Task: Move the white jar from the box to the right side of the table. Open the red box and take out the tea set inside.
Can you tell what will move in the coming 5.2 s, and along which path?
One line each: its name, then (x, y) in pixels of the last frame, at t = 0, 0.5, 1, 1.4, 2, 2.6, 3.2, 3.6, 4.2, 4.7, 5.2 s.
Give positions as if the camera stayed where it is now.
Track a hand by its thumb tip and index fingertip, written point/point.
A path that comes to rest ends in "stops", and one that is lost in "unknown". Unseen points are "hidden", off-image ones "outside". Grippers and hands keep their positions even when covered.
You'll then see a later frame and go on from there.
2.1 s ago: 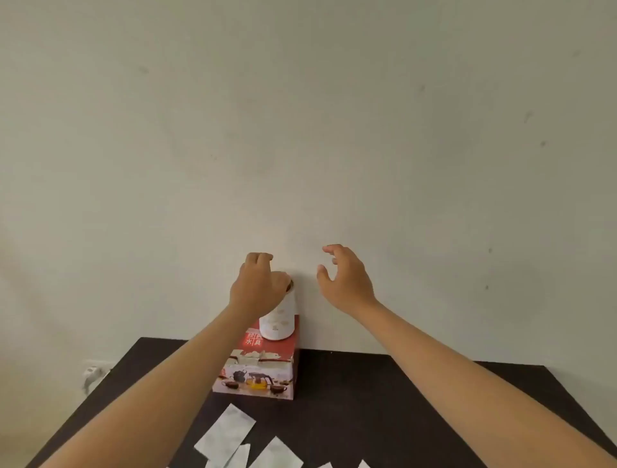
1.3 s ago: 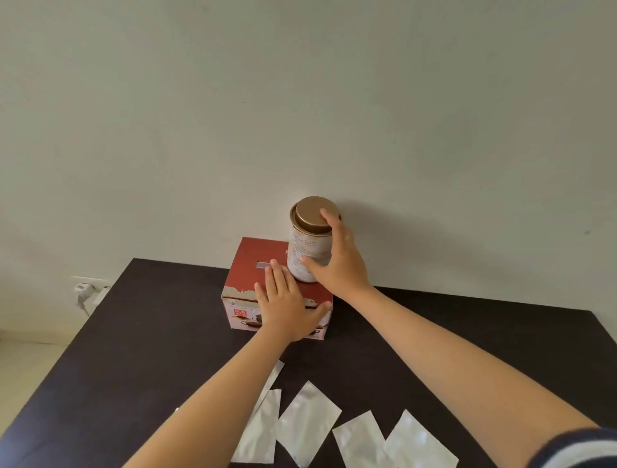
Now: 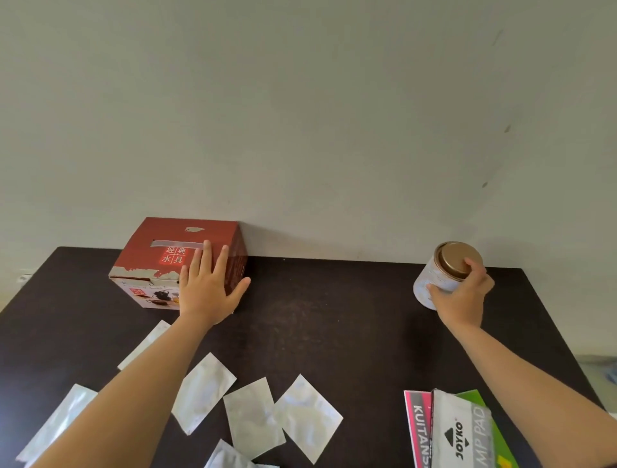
white jar with gold lid: (443, 276) (459, 264) stops
red cardboard box: (180, 262) (180, 262) (180, 262) (180, 262) (185, 264) (183, 265) (185, 265) (188, 264) (176, 275) (163, 267) (191, 265)
left hand: (247, 278)/(223, 245) (248, 279)/(223, 246) (249, 280)/(223, 246) (230, 260)/(221, 246) (155, 269)/(154, 239) (160, 275)/(153, 239) (165, 281)/(154, 238) (167, 282)/(124, 239) (145, 297)/(119, 261) (124, 242)/(99, 198) (156, 252)/(145, 222)
right hand: (427, 289)/(465, 260) (445, 277)/(479, 248) (442, 277)/(480, 245) (343, 292)/(366, 261) (174, 292)/(185, 264) (171, 296)/(177, 279) (169, 303)/(174, 296) (191, 277)/(212, 255) (179, 293)/(207, 268) (168, 232)/(201, 204) (185, 249)/(219, 222)

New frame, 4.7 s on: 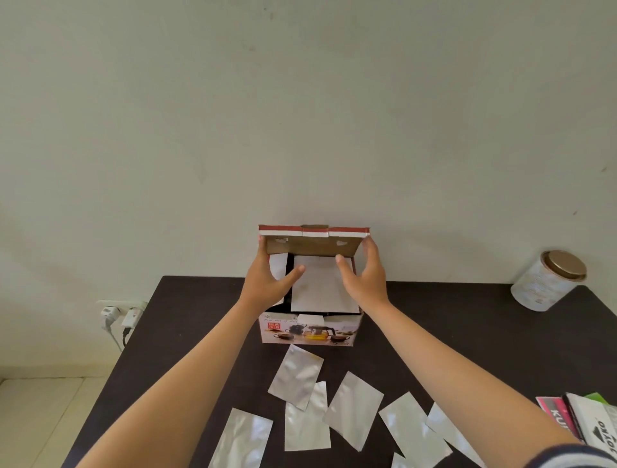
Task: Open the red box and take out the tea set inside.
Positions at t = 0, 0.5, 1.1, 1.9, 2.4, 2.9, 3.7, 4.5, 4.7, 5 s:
left hand: (306, 265)/(274, 226) (300, 276)/(279, 249) (282, 270)/(279, 250) (282, 269)/(278, 251) (284, 270)/(278, 251) (291, 271)/(279, 250) (290, 272)/(282, 250) (292, 269)/(287, 243) (281, 269)/(269, 239) (284, 275)/(273, 248)
right hand: (337, 256)/(359, 231) (322, 273)/(343, 248) (307, 306)/(291, 292) (349, 274)/(351, 254) (391, 302)/(411, 276) (340, 299)/(357, 276) (315, 290)/(347, 262) stops

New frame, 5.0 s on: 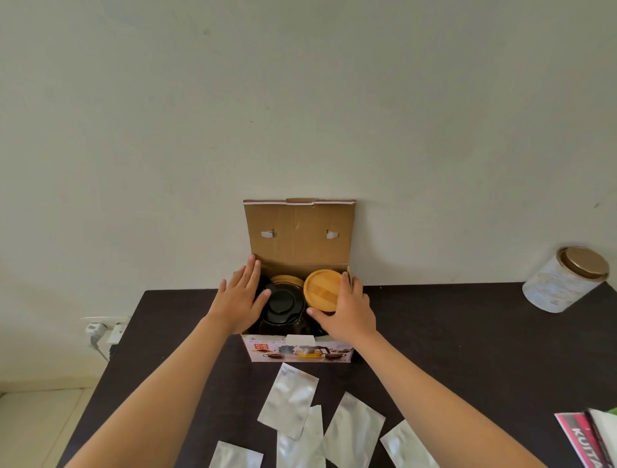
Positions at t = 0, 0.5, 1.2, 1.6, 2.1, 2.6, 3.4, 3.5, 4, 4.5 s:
red cardboard box: (298, 301) (298, 314) stops
stack of round wooden coasters: (324, 290) (324, 290) (324, 308) (354, 282) (446, 313) (445, 297) stops
glass cup with black handle: hidden hidden hidden (332, 302) (332, 302) (332, 302) (332, 302) (326, 301) (337, 277) (449, 311)
left hand: (270, 289)/(259, 259) (268, 306)/(254, 275) (272, 306)/(258, 272) (274, 307)/(261, 272) (279, 310)/(261, 273) (279, 311)/(261, 273) (281, 310)/(261, 273) (281, 311)/(261, 272) (280, 310)/(258, 271) (362, 334)/(312, 300)
right hand: (307, 310)/(343, 271) (307, 324)/(342, 280) (310, 334)/(331, 281) (335, 299)/(367, 264) (426, 326)/(452, 310) (425, 304)/(451, 289) (317, 303)/(337, 287) (309, 309)/(334, 287) (323, 285)/(345, 262) (437, 324)/(451, 300)

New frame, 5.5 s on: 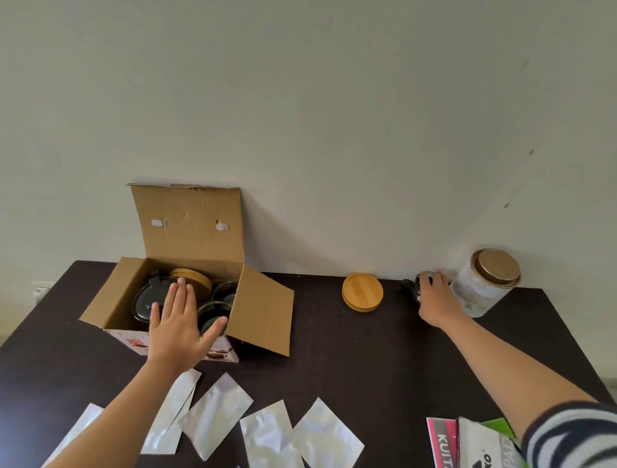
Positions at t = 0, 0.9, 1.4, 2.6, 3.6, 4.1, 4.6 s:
glass cup with black handle: (214, 317) (214, 317) (204, 318) (427, 337) (436, 318) stops
left hand: (224, 316)/(189, 286) (203, 327)/(174, 281) (193, 335)/(163, 284) (232, 312)/(182, 287) (233, 313)/(185, 286) (186, 318)/(163, 274) (187, 319)/(164, 273)
right hand: (423, 303)/(426, 270) (213, 300)/(221, 280) (185, 330)/(204, 315) (414, 345)/(434, 323) (342, 315)/(361, 286) (204, 289)/(216, 272) (212, 307)/(222, 293)

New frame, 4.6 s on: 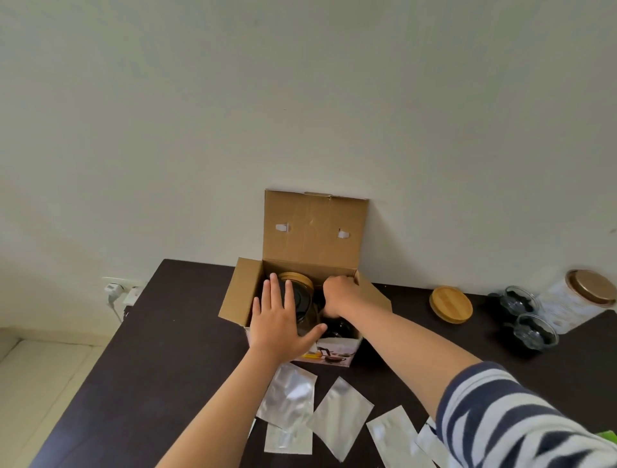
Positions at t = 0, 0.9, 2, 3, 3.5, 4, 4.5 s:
glass cup with black handle: (331, 302) (435, 322) (541, 363) stops
glass cup with black handle: (337, 330) (337, 330) (337, 330) (337, 330) (332, 329) (354, 285) (506, 340)
left hand: (324, 322)/(287, 277) (346, 312)/(299, 276) (366, 321)/(302, 294) (313, 321)/(287, 277) (313, 322)/(287, 276) (318, 321)/(287, 275) (365, 317)/(312, 297)
right hand: (323, 312)/(329, 298) (424, 339)/(438, 300) (535, 382)/(551, 344) (323, 323)/(330, 314) (320, 333)/(331, 326) (341, 297)/(353, 261) (510, 356)/(515, 341)

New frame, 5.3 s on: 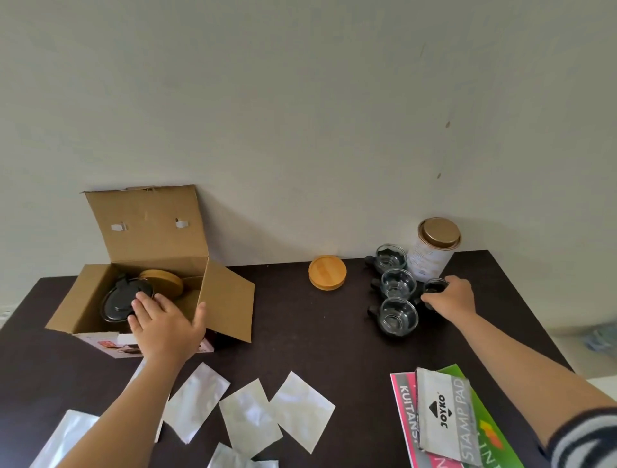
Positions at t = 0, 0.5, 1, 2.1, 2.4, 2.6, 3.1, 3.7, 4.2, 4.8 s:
stack of round wooden coasters: (161, 283) (161, 283) (161, 283) (146, 275) (139, 272) (136, 264) (271, 314) (310, 309) (282, 313) (282, 313)
left hand: (200, 305)/(155, 300) (203, 303)/(156, 296) (180, 309)/(147, 282) (131, 300)/(96, 276) (129, 300)/(96, 276) (127, 300)/(96, 277) (130, 302)/(94, 279) (134, 302)/(99, 278) (138, 318)/(100, 278) (132, 330)/(97, 276)
right hand: (420, 300)/(437, 289) (414, 289)/(434, 270) (245, 298)/(255, 275) (135, 267)/(173, 283) (124, 263)/(178, 275) (126, 249)/(184, 259) (258, 309)/(306, 308) (299, 323)/(348, 310) (167, 273)/(183, 253) (104, 323)/(134, 282)

